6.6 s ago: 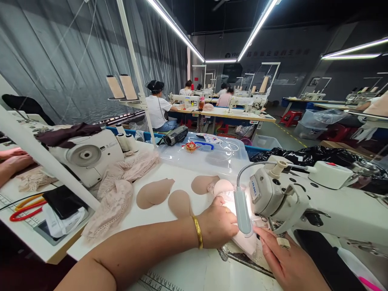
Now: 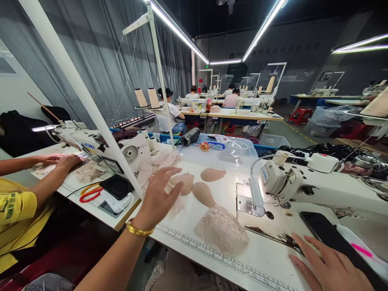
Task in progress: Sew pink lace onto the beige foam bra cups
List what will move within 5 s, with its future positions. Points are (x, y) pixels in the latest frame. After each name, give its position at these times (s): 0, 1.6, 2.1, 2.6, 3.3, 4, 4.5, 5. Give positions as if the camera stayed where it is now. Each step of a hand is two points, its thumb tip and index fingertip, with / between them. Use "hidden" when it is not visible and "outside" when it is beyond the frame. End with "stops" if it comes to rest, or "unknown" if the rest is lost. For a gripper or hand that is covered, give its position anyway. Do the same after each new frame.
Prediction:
pink lace bra cup piece: (221, 230) (234, 234) (233, 234) (230, 220) (243, 247) (234, 199) stops
beige foam bra cup: (204, 194) (206, 196) (207, 192) (208, 189) (235, 219) hidden hidden hidden
left hand: (181, 182)/(182, 171) (203, 202)/(203, 202) (202, 196)/(206, 196) (204, 184)/(207, 186) (246, 240)/(248, 214) (233, 215)/(235, 217) (240, 214)/(238, 216) (247, 216)/(241, 216)
right hand: (295, 259)/(290, 240) (251, 216)/(248, 227) (248, 216)/(247, 226) (246, 212)/(245, 220) (249, 226)/(248, 232) (257, 217)/(244, 215) (262, 220)/(248, 216) (261, 221)/(250, 217)

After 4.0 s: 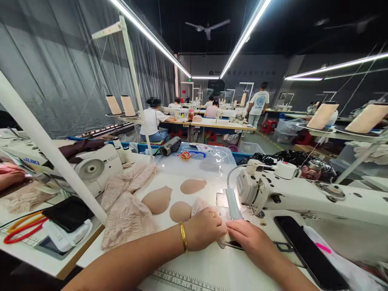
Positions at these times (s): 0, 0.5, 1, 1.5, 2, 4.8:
pink lace bra cup piece: (213, 217) (211, 216) (212, 216) (215, 208) (215, 208) (219, 278)
left hand: (214, 234)/(216, 237) (220, 232)/(219, 235) (228, 234)/(222, 234) (229, 226)/(224, 225) (226, 224)/(223, 225) (221, 254)/(225, 251)
right hand: (237, 234)/(224, 233) (243, 236)/(229, 234) (242, 237)/(231, 233) (246, 233)/(238, 232) (245, 235)/(234, 230) unknown

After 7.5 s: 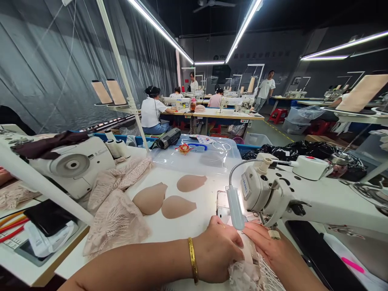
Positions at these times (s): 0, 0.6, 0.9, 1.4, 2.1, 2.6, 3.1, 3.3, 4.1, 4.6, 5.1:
pink lace bra cup piece: (250, 267) (243, 257) (243, 258) (242, 248) (234, 231) (241, 232) (241, 234) (240, 233) (239, 226) (240, 226) (234, 218)
left hand: (229, 268)/(227, 268) (224, 242)/(219, 240) (217, 238)/(219, 239) (219, 231)/(221, 232) (225, 239)/(220, 227) (219, 266)/(222, 242) (215, 232)/(223, 238) (218, 230)/(222, 233) (219, 227)/(223, 231) (219, 228)/(222, 232) (224, 231)/(223, 228)
right hand: (252, 240)/(241, 230) (264, 248)/(248, 249) (264, 249)/(249, 252) (265, 236)/(256, 227) (242, 254)/(236, 238) (268, 244)/(259, 244) (250, 241)/(239, 227) (251, 240)/(241, 223) (261, 235)/(255, 225) (261, 236)/(256, 227) (260, 240)/(252, 234)

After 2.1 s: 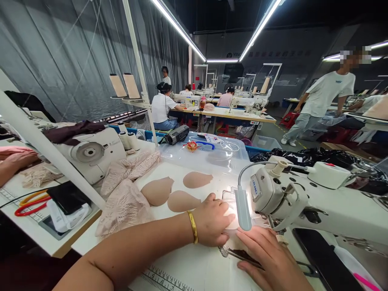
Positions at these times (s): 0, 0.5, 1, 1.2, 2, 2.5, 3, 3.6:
pink lace bra cup piece: (238, 230) (246, 232) (245, 234) (243, 233) (244, 226) (244, 226) (239, 217) (234, 211)
left hand: (227, 237)/(224, 224) (221, 261)/(225, 240) (219, 229)/(226, 236) (222, 227)/(225, 231) (223, 224)/(226, 229) (223, 225)/(226, 230) (228, 229)/(226, 226) (232, 245)/(224, 245)
right hand: (245, 253)/(240, 237) (273, 247)/(263, 246) (253, 242)/(243, 227) (254, 241)/(245, 224) (265, 238)/(260, 227) (265, 239)/(260, 229) (264, 242)/(256, 236) (256, 255)/(247, 257)

